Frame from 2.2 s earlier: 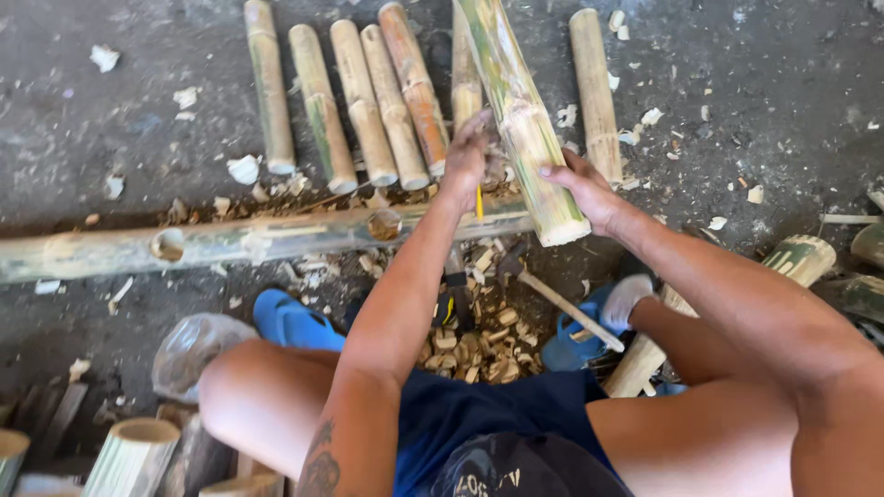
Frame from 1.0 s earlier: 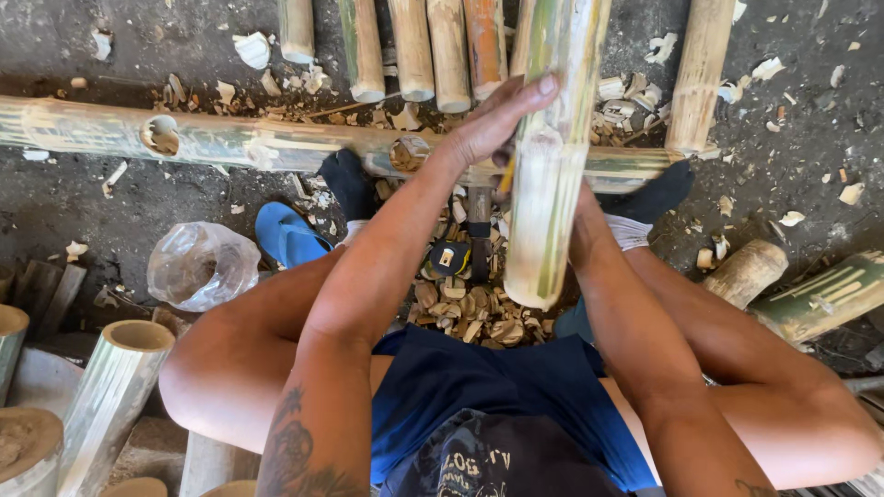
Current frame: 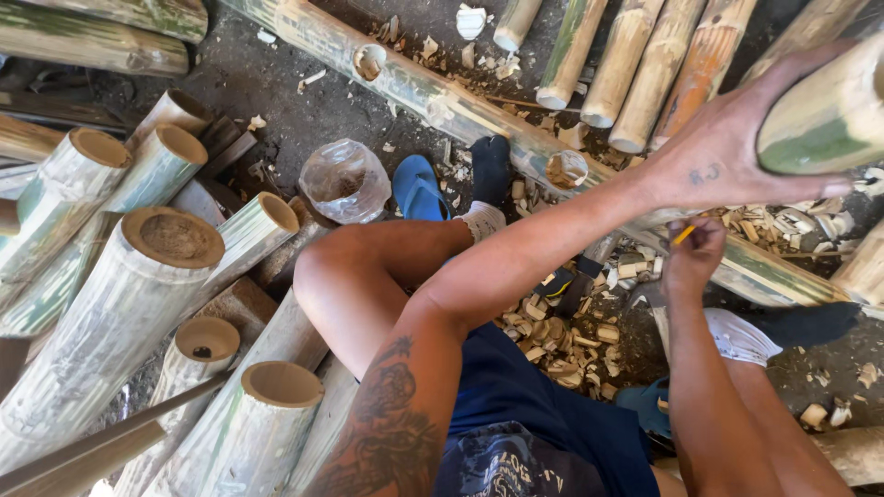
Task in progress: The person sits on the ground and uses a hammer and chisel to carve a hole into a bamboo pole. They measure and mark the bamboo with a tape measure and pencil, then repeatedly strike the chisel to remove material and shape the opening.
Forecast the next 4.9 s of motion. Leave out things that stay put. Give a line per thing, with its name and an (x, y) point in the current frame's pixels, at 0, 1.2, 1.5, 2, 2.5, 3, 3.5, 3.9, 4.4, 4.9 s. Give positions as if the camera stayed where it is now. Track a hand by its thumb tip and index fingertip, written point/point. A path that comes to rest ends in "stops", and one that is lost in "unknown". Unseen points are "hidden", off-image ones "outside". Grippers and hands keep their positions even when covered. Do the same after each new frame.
green-streaked bamboo tube: (826, 117) outside outside outside (832, 198) (860, 216) (856, 205) (839, 245) (853, 224) (830, 249)
yellow pencil: (684, 235) (656, 243) (652, 247) hidden hidden hidden (693, 282) (621, 274) (619, 291) (614, 281)
left hand: (825, 199)/(834, 53) (837, 261)/outside (823, 274)/outside (802, 269)/(839, 132) (792, 267)/(829, 144) (784, 280)/(834, 162) (789, 269)/(827, 150) (775, 292)/(830, 184) (786, 286)/(833, 167) (762, 296)/(819, 182)
right hand: (680, 229)/(695, 221) (648, 236)/(671, 219) (655, 224)/(678, 206) (650, 223)/(673, 207) (654, 224)/(671, 210) (662, 243)/(672, 231) (686, 265)/(693, 257) (611, 276)/(616, 266) (614, 286)/(622, 283) (604, 273)/(618, 259)

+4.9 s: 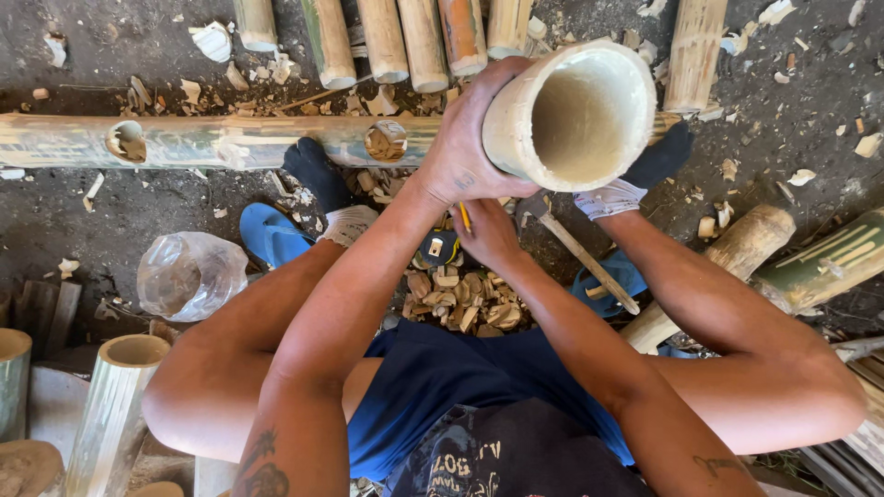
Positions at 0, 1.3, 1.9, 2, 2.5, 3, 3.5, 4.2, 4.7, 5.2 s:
green-streaked bamboo tube: (564, 119) (564, 136) (557, 114) (561, 109) (568, 46) outside outside outside (572, 66) (581, 42)
yellow pencil: (464, 217) hidden hidden hidden hidden (455, 97) (480, 107) (518, 122) (561, 174) hidden
left hand: (545, 185)/(519, 64) (548, 195)/(528, 79) (543, 178)/(517, 65) (545, 176)/(517, 61) (550, 136)/(507, 15) (559, 96)/outside (557, 46)/outside (546, 25)/outside (606, 36)/outside (475, 197)/(459, 191)
right hand: (453, 215)/(456, 196) (476, 202)/(479, 210) (509, 185)/(503, 169) (504, 181)/(502, 166) (517, 153)/(523, 134) (501, 49)/(511, 37) (469, 74)/(472, 71) (509, 118)/(507, 129) (529, 177)/(563, 138) (562, 98)/(594, 92)

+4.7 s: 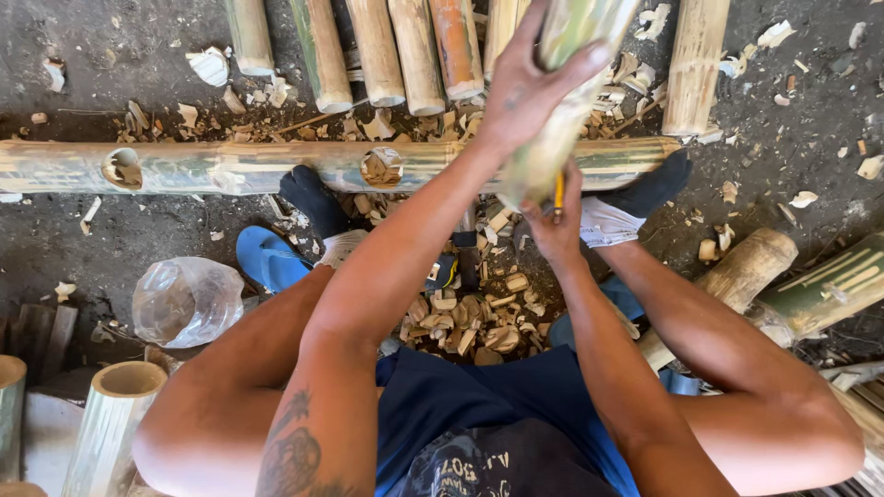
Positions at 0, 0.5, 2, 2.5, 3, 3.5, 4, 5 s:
green-streaked bamboo tube: (566, 90) (577, 54) (558, 31) stops
yellow pencil: (558, 193) hidden (491, 257) stops
claw hammer with wooden handle: (542, 241) (542, 241) (561, 231) (639, 214) (640, 219) (646, 220) (673, 243) (752, 209)
wooden-handled chisel: (466, 246) (463, 240) (538, 102) (528, 95) (583, 133) (584, 138) (583, 142) (594, 140)
left hand: (600, 62)/outside (472, 211)/(456, 204) (558, 125)/(541, 52) (546, 129)/(548, 64) (570, 172)/(592, 116) (570, 176)/(591, 119) (569, 176)/(587, 125) (593, 170)/(592, 126)
right hand: (526, 198)/(560, 156) (558, 110)/(592, 102) (560, 234)/(570, 215) (632, 217)/(641, 198) (613, 214)/(623, 215) (607, 204)/(616, 206) (670, 206)/(662, 205) (668, 190)/(670, 188)

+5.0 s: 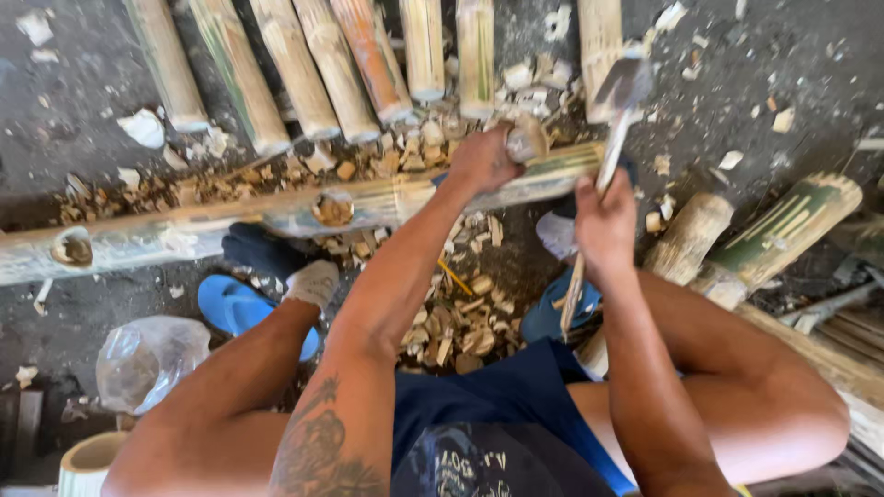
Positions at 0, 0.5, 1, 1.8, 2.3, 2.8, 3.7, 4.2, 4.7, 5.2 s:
claw hammer with wooden handle: (605, 173) (580, 178) (529, 180) (273, 162) (282, 163) (285, 180) (224, 150) (470, 172) (529, 212) (525, 219)
wooden-handled chisel: (517, 144) (509, 140) (351, 150) (346, 170) (345, 166) (348, 169) (348, 168) (355, 177) (401, 103) (421, 95)
left hand: (520, 171)/(511, 131) (523, 156)/(510, 112) (372, 133)/(359, 121) (368, 155)/(360, 150) (369, 159)/(357, 147) (373, 162)/(364, 148) (375, 158)/(366, 149) (370, 159)/(366, 159) (431, 96)/(382, 79) (453, 94)/(429, 72)
right hand: (582, 177)/(583, 174) (558, 183)/(565, 190) (517, 194)/(520, 194) (325, 172)/(311, 140) (345, 176)/(328, 147) (329, 187)/(317, 154) (284, 165)/(264, 136) (477, 197)/(481, 182) (517, 222)/(521, 216) (513, 229)/(514, 224)

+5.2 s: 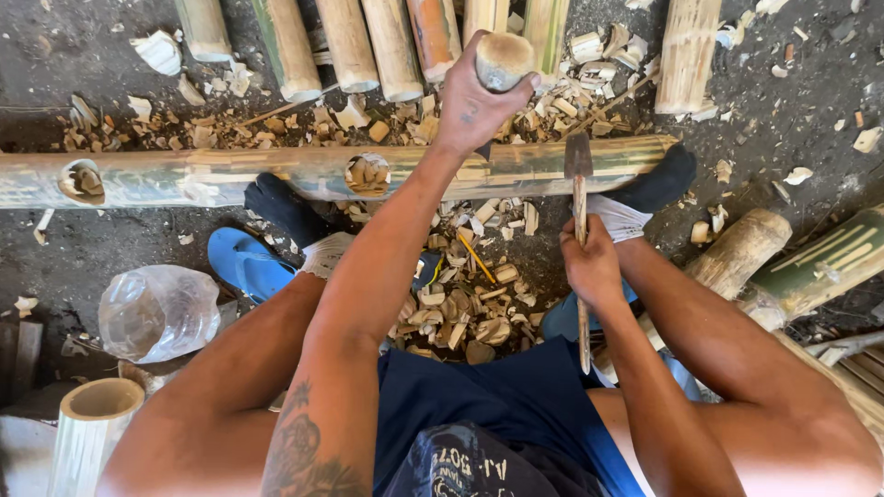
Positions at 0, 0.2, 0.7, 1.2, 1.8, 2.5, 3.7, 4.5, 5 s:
claw hammer with wooden handle: (580, 228) (588, 226) (712, 187) (820, 202) (641, 236) (601, 198) (449, 137) (374, 187) (369, 193)
wooden-handled chisel: (499, 76) (497, 80) (518, 105) (557, 130) (566, 131) (560, 133) (385, 139) (392, 154) (398, 148)
left hand: (536, 82)/(513, 51) (531, 86)/(513, 61) (548, 121)/(538, 75) (570, 157)/(574, 104) (565, 166)/(570, 106) (564, 166)/(569, 120) (411, 126)/(404, 123) (412, 130)/(392, 122) (405, 123)/(404, 107)
right hand: (565, 236)/(567, 231) (573, 235)/(577, 229) (672, 203)/(696, 180) (672, 200)/(693, 178) (642, 188)/(650, 174) (586, 211)/(589, 202) (485, 192)/(464, 159) (420, 197)/(406, 164) (419, 194)/(411, 180)

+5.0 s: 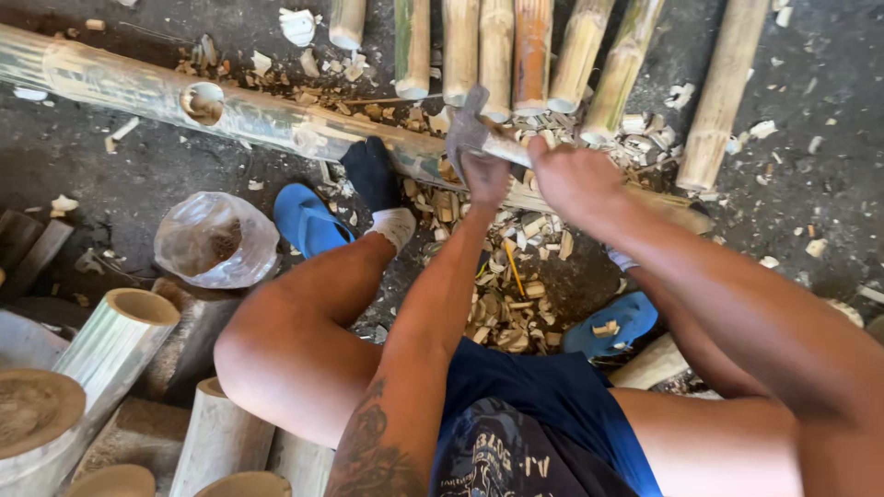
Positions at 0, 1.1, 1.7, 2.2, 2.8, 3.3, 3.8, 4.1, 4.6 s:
claw hammer with wooden handle: (508, 149) (510, 138) (496, 142) (642, 227) (657, 288) (678, 288) (678, 268) (840, 300) (865, 300)
wooden-handled chisel: (481, 155) (483, 149) (472, 155) (600, 137) (623, 155) (642, 187) (639, 203) stops
left hand: (495, 135)/(495, 124) (507, 148)/(484, 131) (482, 146)/(486, 135) (611, 153)/(605, 128) (639, 179)/(646, 138) (640, 217)/(665, 176) (634, 229)/(660, 197) (619, 227)/(653, 181) (620, 229)/(651, 194)
right hand: (554, 155)/(544, 147) (545, 160)/(539, 138) (537, 161)/(531, 144) (631, 240)/(635, 234) (636, 297)/(639, 293) (652, 296)/(658, 293) (654, 270)/(661, 264) (827, 299)/(822, 289) (819, 301)/(845, 289)

